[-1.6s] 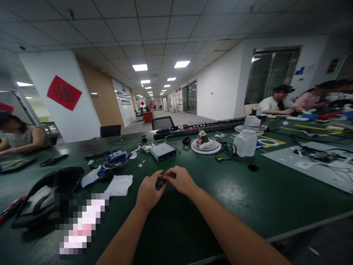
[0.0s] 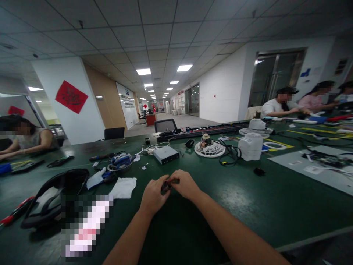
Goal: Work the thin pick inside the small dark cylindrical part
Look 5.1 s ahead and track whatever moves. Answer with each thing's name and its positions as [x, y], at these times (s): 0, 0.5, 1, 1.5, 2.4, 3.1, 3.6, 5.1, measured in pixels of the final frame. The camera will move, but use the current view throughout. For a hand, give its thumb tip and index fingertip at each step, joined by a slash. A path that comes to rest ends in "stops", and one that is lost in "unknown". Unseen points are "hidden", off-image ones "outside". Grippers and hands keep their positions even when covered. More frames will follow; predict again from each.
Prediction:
thin pick with red handle: [174, 182] [175, 179] [181, 171] [181, 175] [174, 175] stops
left hand: [167, 189]/[168, 177] [168, 190]/[170, 177] [166, 188]/[169, 176] [166, 186]/[165, 173] [167, 187]/[168, 175] [166, 182]/[166, 176] [167, 183]/[168, 177] [168, 184]/[168, 178]
right hand: [172, 184]/[167, 183] [170, 184]/[170, 182] [177, 173]/[173, 170] [185, 158]/[184, 163] [177, 164]/[178, 166] [180, 163]/[179, 163] [181, 162]/[180, 163] [181, 162]/[182, 164]

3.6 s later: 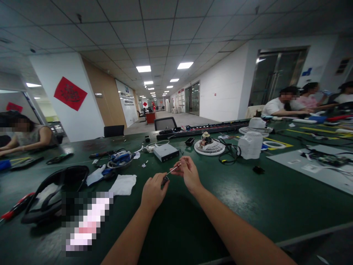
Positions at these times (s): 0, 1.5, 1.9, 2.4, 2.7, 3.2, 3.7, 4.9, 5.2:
thin pick with red handle: [174, 169] [175, 170] [175, 170] [175, 171] [174, 173] [183, 176] [190, 178] [175, 174] [176, 176]
left hand: [167, 181]/[168, 175] [168, 182]/[168, 175] [168, 182]/[169, 175] [168, 183]/[170, 177] [166, 184]/[169, 176] [162, 183]/[169, 177] [161, 177]/[161, 169] [167, 184]/[170, 172] [167, 187]/[172, 174]
right hand: [181, 159]/[180, 161] [181, 159]/[182, 162] [182, 159]/[182, 161] [179, 161]/[180, 162] [177, 164]/[176, 164] [175, 168]/[171, 167] [168, 188]/[168, 186] [169, 179]/[170, 178] [170, 181]/[172, 180]

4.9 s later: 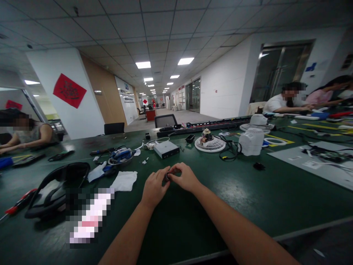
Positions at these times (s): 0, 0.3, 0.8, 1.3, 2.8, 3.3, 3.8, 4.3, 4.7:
thin pick with red handle: [175, 171] [176, 173] [182, 164] [178, 169] [174, 171] stops
right hand: [169, 175]/[170, 174] [170, 177]/[172, 176] [177, 168]/[176, 161] [184, 155]/[179, 162] [176, 159]/[176, 169] stops

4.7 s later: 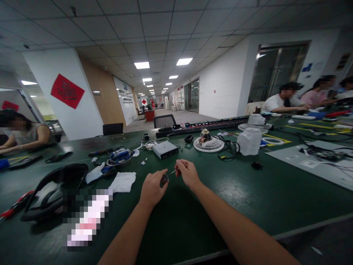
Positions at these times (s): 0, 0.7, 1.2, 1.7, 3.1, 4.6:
right hand: [176, 160]/[175, 170] [175, 160]/[175, 170] [175, 160]/[175, 169] [175, 161]/[176, 171] [168, 174]/[168, 174] [167, 172]/[166, 175]

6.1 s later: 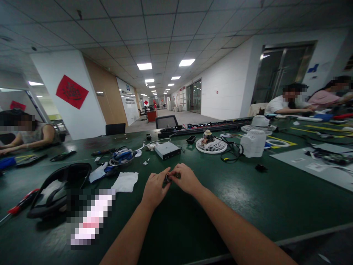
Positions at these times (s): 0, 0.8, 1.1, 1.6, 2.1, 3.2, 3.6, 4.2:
thin pick with red handle: [176, 175] [177, 176] [177, 175] [184, 164] [178, 167] [176, 169] stops
right hand: [171, 177]/[169, 176] [173, 180]/[172, 180] [173, 179]/[172, 176] [183, 166]/[179, 165] [182, 158]/[181, 161] [180, 161]/[178, 164] stops

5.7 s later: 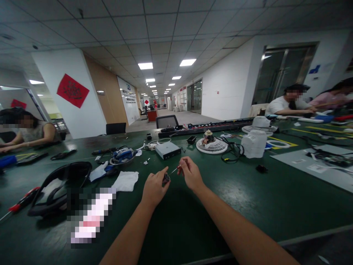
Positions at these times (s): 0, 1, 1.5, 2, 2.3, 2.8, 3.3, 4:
thin pick with red handle: [176, 169] [177, 170] [178, 169] [193, 176] [201, 179] [203, 177] [179, 168] [176, 176]
left hand: [167, 181]/[168, 167] [167, 182]/[170, 169] [167, 182]/[171, 170] [161, 180]/[170, 172] [160, 181]/[169, 171] [165, 176]/[166, 165] [167, 179]/[168, 167] [168, 183]/[171, 171]
right hand: [180, 160]/[179, 164] [179, 161]/[178, 167] [180, 160]/[178, 166] [180, 165]/[177, 165] [177, 182]/[176, 176] [180, 174]/[179, 178] [172, 170]/[172, 169] [170, 179]/[169, 179]

